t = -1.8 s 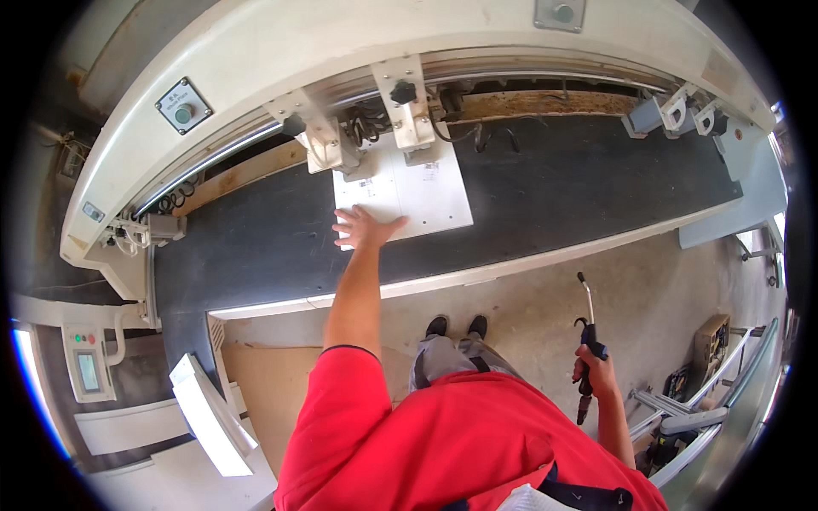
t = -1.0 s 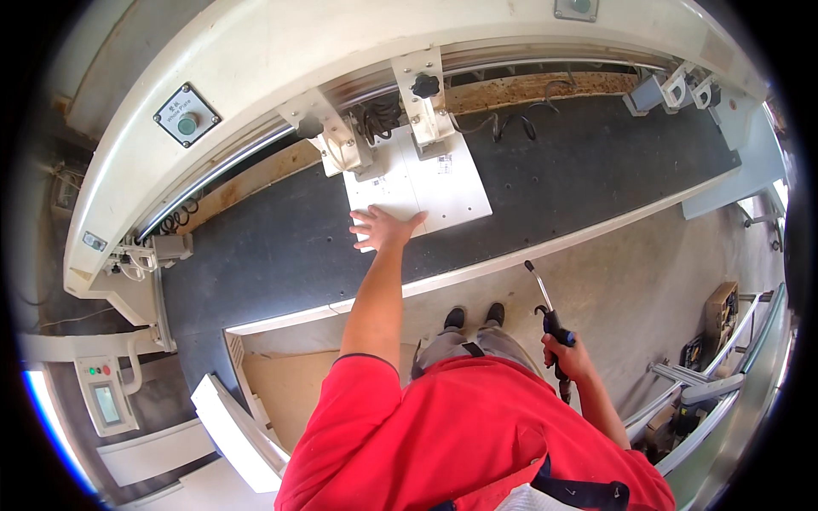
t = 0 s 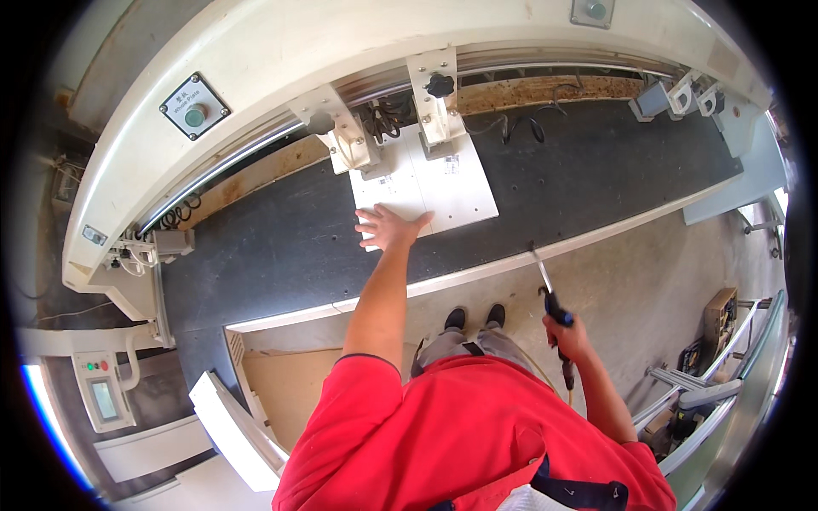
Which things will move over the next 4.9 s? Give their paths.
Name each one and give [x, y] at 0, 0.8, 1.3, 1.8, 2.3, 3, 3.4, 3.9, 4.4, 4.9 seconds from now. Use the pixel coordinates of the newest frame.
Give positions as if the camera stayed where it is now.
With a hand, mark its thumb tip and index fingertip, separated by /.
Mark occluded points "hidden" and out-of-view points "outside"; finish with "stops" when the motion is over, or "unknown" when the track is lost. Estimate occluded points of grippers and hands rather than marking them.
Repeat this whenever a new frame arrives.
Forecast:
blue and black air blow gun: [556, 313] [554, 231] [625, 275] [639, 283] [633, 239] [321, 385] [314, 388] [486, 284] [554, 255] [620, 207]
small white drilled panel: [390, 192] [438, 212] [501, 205] [565, 173] [624, 165] stops
small white drilled panel: [456, 183] [502, 195] [528, 192] hidden hidden hidden hidden hidden hidden hidden
large white drilled panel: [233, 434] [233, 434] [233, 434] [233, 434] [233, 434] [240, 440] [274, 415] [410, 281] [436, 228] [426, 206]
left hand: [432, 218]/[373, 207] [426, 234]/[409, 235] [475, 229]/[467, 233] [554, 195]/[535, 183] [490, 275]/[469, 264] [277, 469]/[283, 466] [332, 446]/[330, 433] [452, 344]/[454, 338] [463, 309]/[456, 264] [441, 283]/[440, 239]
right hand: [545, 320]/[548, 326] [543, 232]/[543, 232] [621, 285]/[620, 289] [632, 292]/[629, 289] [632, 230]/[619, 232] [321, 394]/[331, 394] [321, 407]/[315, 396] [472, 302]/[475, 294] [542, 260]/[538, 263] [612, 207]/[613, 215]

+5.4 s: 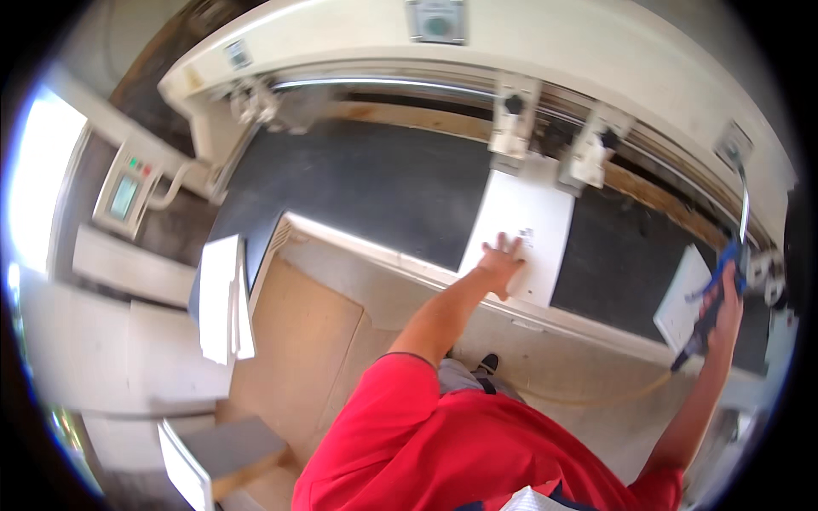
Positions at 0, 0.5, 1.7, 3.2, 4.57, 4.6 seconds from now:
blue and black air blow gun: [726, 275] [592, 310] [297, 265] [320, 220] [330, 231] [349, 253]
large white drilled panel: [217, 270] [217, 270] [217, 270] [275, 176] [283, 171] [288, 169]
small white drilled panel: [215, 313] [215, 313] [237, 273] [228, 305] stops
left hand: [501, 298]/[522, 261] [459, 310]/[451, 288] [239, 298]/[224, 308] [262, 227]/[271, 203] [285, 218]/[293, 193] [288, 217]/[294, 193]
right hand: [731, 266]/[720, 287] [587, 301]/[580, 304] [293, 272]/[302, 281] [313, 215]/[319, 226] [314, 236]/[331, 247] [330, 255]/[349, 268]

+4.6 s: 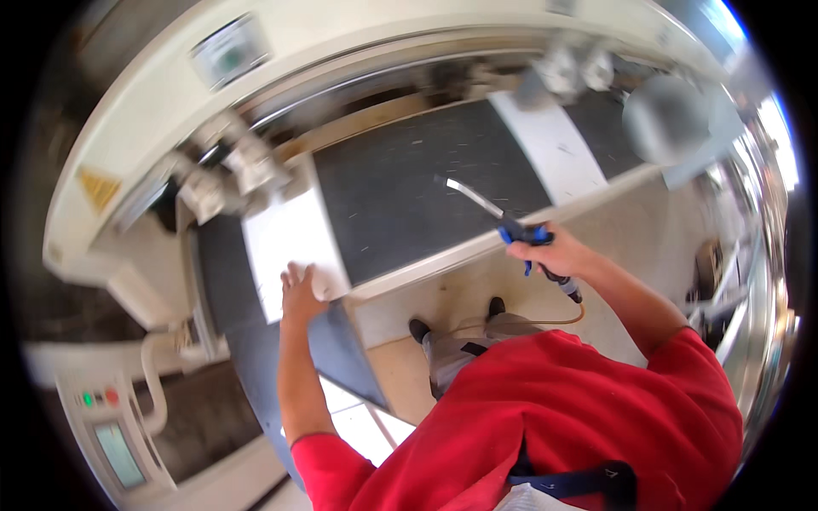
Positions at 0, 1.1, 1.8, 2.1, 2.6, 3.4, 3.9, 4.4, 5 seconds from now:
blue and black air blow gun: [521, 234] [630, 218] [603, 177] [610, 159] [653, 163] [681, 132] [676, 201] [579, 284] [566, 215]
large white drilled panel: [552, 146] [573, 149] [583, 157] [565, 148] [555, 146] [548, 149] [542, 151] [545, 142] [545, 142]
left hand: [324, 296]/[310, 266] [571, 145]/[561, 124] [587, 249]/[577, 208] [568, 227]/[559, 183] [551, 212]/[545, 173] [544, 209]/[531, 166] [549, 199]/[535, 174] [471, 365]/[450, 357] [395, 415]/[357, 428]
right hand: [513, 249]/[520, 251] [626, 218]/[625, 228] [600, 177]/[600, 183] [607, 157]/[601, 164] [651, 158]/[647, 169] [680, 130]/[675, 141] [673, 201]/[669, 209] [582, 294]/[582, 292] [561, 229]/[568, 235]

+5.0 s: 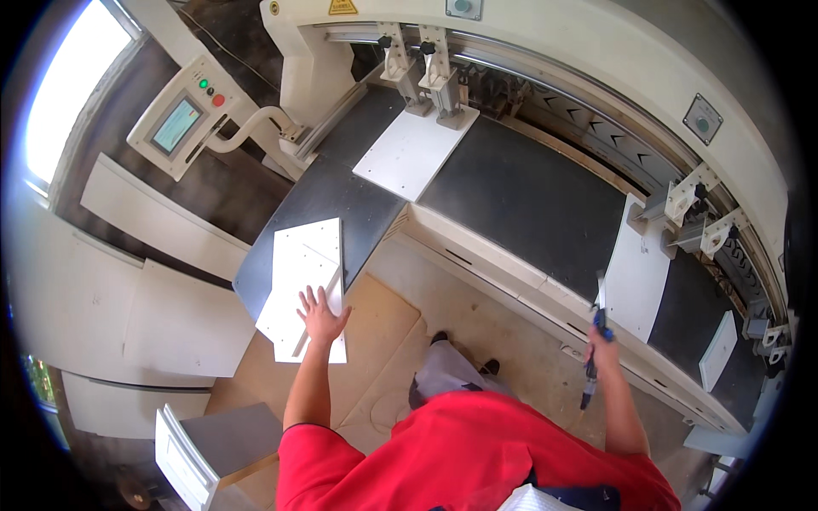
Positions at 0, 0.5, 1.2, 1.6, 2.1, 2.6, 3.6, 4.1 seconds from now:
blue and black air blow gun: [599, 326] [525, 291] [519, 200] [452, 180] [451, 158] [491, 143] [517, 190] [597, 454]
large white drilled panel: [415, 151] [416, 153] [436, 175] [416, 156] stops
left hand: [349, 309]/[319, 287] [391, 183]/[373, 168] [401, 202]/[395, 181] [376, 213]/[385, 189] [390, 207]/[395, 183] [384, 203]/[399, 178] [390, 203]/[402, 177] [475, 246]/[488, 222]
right hand: [585, 330]/[585, 341] [513, 298]/[517, 311] [509, 202]/[509, 208] [439, 184]/[452, 184] [443, 157]/[453, 158] [472, 140]/[484, 162] [504, 180]/[501, 199] [603, 443]/[588, 446]

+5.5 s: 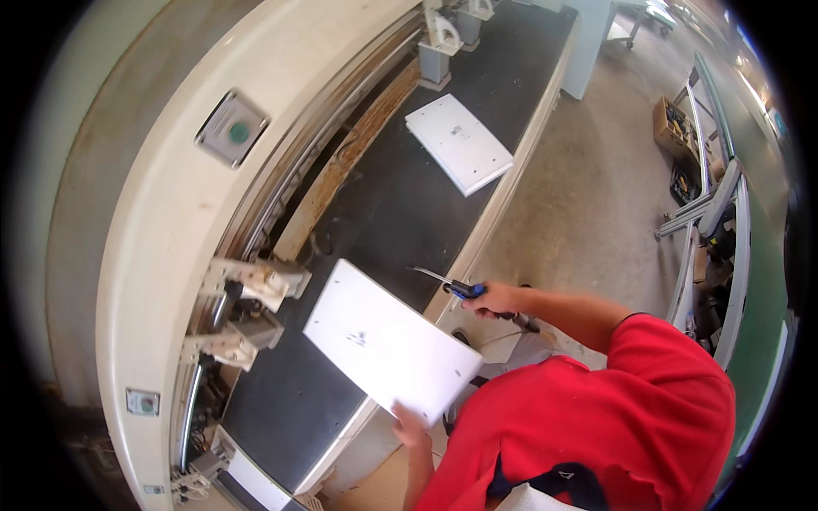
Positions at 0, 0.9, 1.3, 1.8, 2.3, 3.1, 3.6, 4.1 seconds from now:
blue and black air blow gun: [464, 290] [581, 130] [555, 110] [421, 399] outside [393, 391] [493, 308] [465, 268]
large white drilled panel: [387, 341] [533, 97] [518, 70] stops
large white drilled panel: outside outside outside outside outside [350, 433] [357, 339] [339, 333]
left hand: [393, 404]/[410, 401] [517, 198]/[506, 205] [470, 472]/[478, 471] outside outside [392, 479]/[377, 471] [434, 385]/[415, 381] [395, 372]/[366, 337]
right hand: [465, 302]/[472, 307] [571, 123]/[565, 121] [546, 88]/[542, 94] [425, 410]/[415, 401] outside [397, 404]/[399, 400] [497, 311]/[496, 307] [458, 287]/[460, 281]

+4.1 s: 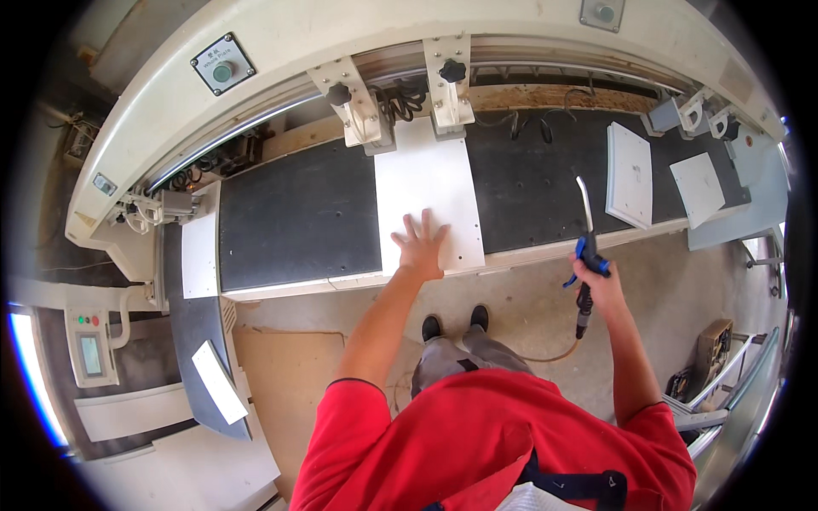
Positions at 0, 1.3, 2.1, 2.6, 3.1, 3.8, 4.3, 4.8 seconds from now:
blue and black air blow gun: [589, 255] [559, 241] [263, 282] [250, 270] [327, 336] [582, 389] [690, 306] [690, 238]
large white drilled panel: [201, 248] [201, 248] [201, 248] [205, 256] [266, 305] [587, 303] [693, 239] [703, 193]
left hand: [436, 274]/[445, 226] [445, 276]/[438, 231] [211, 359]/[201, 365] [222, 289]/[205, 290] [255, 334]/[275, 345] [532, 153]/[528, 184] [578, 251]/[569, 265] [458, 385]/[460, 389]
right hand: [576, 262]/[573, 260] [552, 232]/[547, 242] [260, 289]/[270, 292] [243, 278]/[254, 274] [320, 354]/[331, 342] [562, 393]/[566, 387] [686, 295]/[682, 289] [695, 221]/[689, 224]

